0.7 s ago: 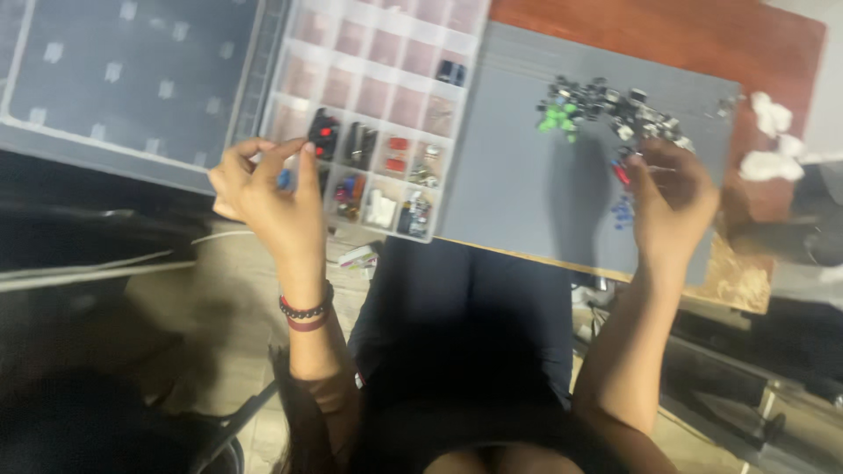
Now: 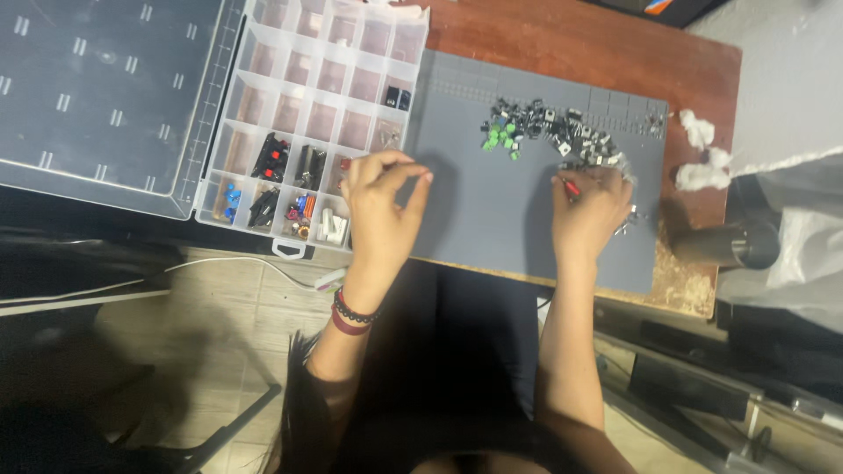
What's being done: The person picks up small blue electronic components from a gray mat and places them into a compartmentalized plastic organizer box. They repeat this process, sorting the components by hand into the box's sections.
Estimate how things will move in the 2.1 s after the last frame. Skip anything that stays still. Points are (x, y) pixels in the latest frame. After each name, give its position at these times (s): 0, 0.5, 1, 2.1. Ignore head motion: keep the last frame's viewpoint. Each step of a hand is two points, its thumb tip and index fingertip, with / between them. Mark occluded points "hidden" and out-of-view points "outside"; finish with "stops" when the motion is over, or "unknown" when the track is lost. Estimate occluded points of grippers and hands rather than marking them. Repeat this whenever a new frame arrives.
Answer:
small blue electronic component: hidden hidden (505, 186) (460, 192)
left hand: (428, 177)/(425, 175) (468, 188)/(467, 186) (477, 195)/(480, 181) (455, 197)/(462, 189)
right hand: (557, 184)/(564, 179) (561, 173)/(563, 174) (505, 184)/(506, 181) (463, 201)/(462, 188)

